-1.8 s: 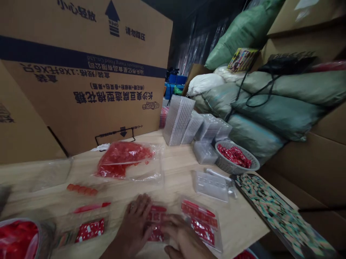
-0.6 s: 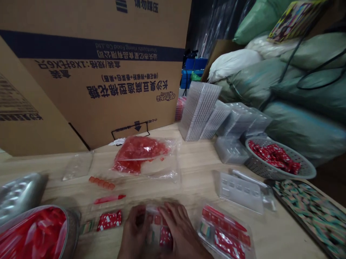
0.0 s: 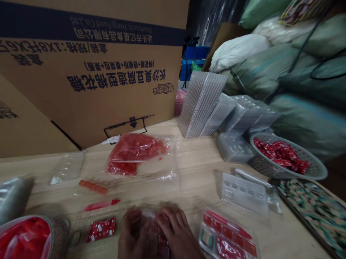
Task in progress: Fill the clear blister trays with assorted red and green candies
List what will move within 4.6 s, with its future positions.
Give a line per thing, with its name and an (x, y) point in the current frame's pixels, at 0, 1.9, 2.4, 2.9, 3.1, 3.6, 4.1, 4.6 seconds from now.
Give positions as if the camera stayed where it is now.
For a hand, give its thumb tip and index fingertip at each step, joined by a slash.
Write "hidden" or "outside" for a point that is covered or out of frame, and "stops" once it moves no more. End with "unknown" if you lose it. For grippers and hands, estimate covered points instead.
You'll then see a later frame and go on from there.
filled candy blister tray: (155, 234) hidden hidden (151, 246) outside outside (162, 254) outside

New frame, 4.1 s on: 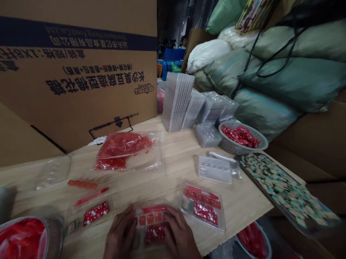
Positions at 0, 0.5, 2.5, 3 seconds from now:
filled candy blister tray: (151, 226) (142, 235) (145, 228) (146, 235)
left hand: (133, 222)/(136, 212) (130, 227)/(131, 212) (136, 241)/(144, 233) (132, 240)/(145, 229)
right hand: (170, 228)/(162, 216) (150, 219)/(145, 213) unknown

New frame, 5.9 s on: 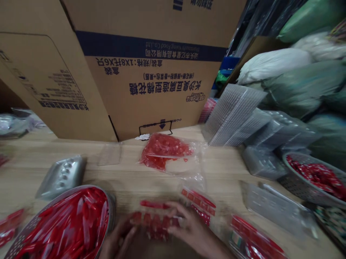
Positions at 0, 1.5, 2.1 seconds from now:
filled candy blister tray: (198, 204) (250, 220) (210, 240)
filled candy blister tray: (255, 241) (255, 241) (210, 253)
right hand: (172, 230)/(162, 208) (259, 254)/(244, 204) outside/(214, 221)

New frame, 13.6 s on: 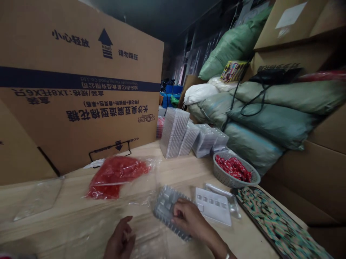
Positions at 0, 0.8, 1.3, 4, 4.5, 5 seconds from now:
short stack of clear blister trays: (173, 212) (174, 206) (176, 203) (182, 204) (179, 200) (177, 200)
empty clear blister tray: (145, 236) (136, 221) (130, 222) hidden hidden hidden
left hand: (132, 228)/(131, 216) (118, 218)/(121, 211) (164, 236)/(168, 213) (163, 225)/(163, 200) unknown
right hand: (176, 219)/(177, 219) (175, 218)/(173, 216) (177, 208)/(173, 210) (188, 203)/(184, 206) (180, 207)/(183, 209) (178, 207)/(181, 208)

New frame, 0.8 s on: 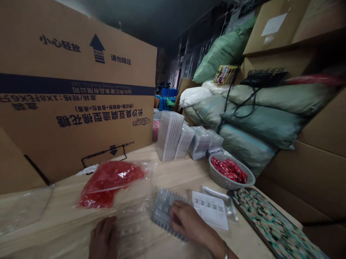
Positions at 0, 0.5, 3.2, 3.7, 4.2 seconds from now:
short stack of clear blister trays: (170, 212) (172, 209) (178, 210) (175, 206) (174, 205)
empty clear blister tray: (131, 230) (124, 233) hidden hidden hidden
left hand: (112, 228)/(116, 220) (160, 245)/(164, 220) (160, 234)/(159, 207) unknown
right hand: (171, 225)/(169, 223) (174, 215)/(169, 217) (184, 209)/(180, 212) (177, 213)/(180, 215) (175, 213)/(178, 214)

